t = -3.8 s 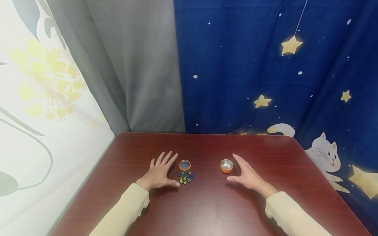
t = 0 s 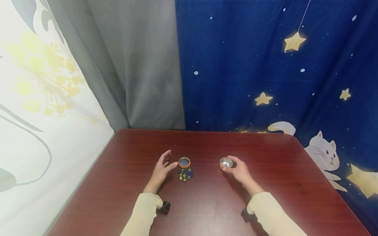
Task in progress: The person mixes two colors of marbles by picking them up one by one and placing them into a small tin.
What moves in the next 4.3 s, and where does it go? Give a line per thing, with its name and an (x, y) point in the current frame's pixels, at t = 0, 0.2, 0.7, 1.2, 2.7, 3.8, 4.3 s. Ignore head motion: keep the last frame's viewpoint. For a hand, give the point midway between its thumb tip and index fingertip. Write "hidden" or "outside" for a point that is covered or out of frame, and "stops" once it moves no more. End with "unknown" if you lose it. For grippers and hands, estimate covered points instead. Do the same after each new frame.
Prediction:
left hand: (170, 157) (173, 161) (175, 167) (175, 171) stops

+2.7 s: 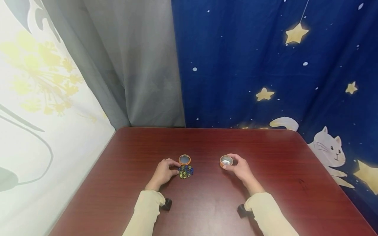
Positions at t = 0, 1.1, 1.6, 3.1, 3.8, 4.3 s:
blue glass marble: (180, 168) (180, 169) (180, 168) (179, 164) (187, 161) (191, 159)
left hand: (176, 169) (177, 170) (177, 169) (177, 165) (182, 162) (189, 160)

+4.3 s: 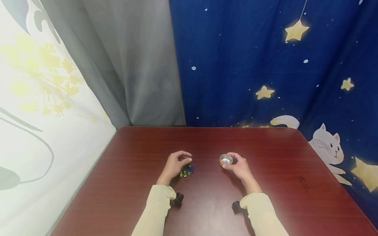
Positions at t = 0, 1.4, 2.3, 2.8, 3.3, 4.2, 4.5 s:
blue glass marble: (191, 157) (207, 157) (218, 157) (221, 159) stops
left hand: (188, 158) (204, 158) (215, 159) (218, 160) stops

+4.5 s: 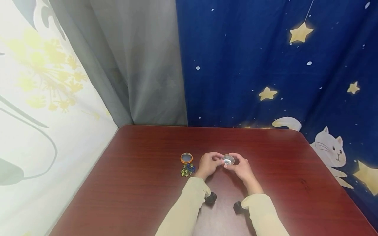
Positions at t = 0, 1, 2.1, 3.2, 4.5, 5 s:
left hand: (221, 160) (220, 160) (216, 161) (212, 158) (202, 158) (199, 158)

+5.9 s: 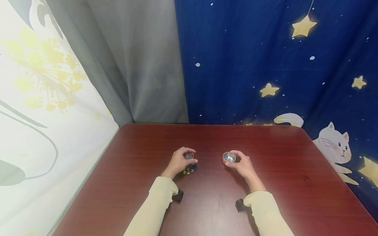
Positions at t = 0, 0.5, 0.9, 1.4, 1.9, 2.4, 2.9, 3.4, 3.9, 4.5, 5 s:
left hand: (193, 157) (189, 159) (186, 161) (183, 167) (181, 171) (180, 172) (180, 172) (181, 172) (181, 170) (182, 168) (185, 167)

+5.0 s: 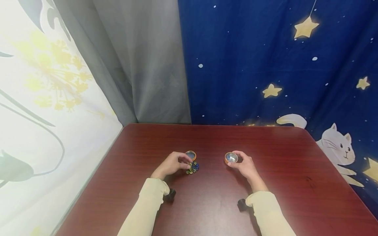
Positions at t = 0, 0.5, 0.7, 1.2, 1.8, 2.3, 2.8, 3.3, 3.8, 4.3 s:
yellow-green glass marble: (191, 165) (197, 165) (199, 165) (206, 164) (211, 162) (217, 161) (221, 159) (222, 160) (225, 161) (226, 161)
left hand: (188, 166) (194, 166) (196, 166) (203, 165) (208, 164) (215, 163) (218, 161) (220, 161) (222, 162) (224, 162)

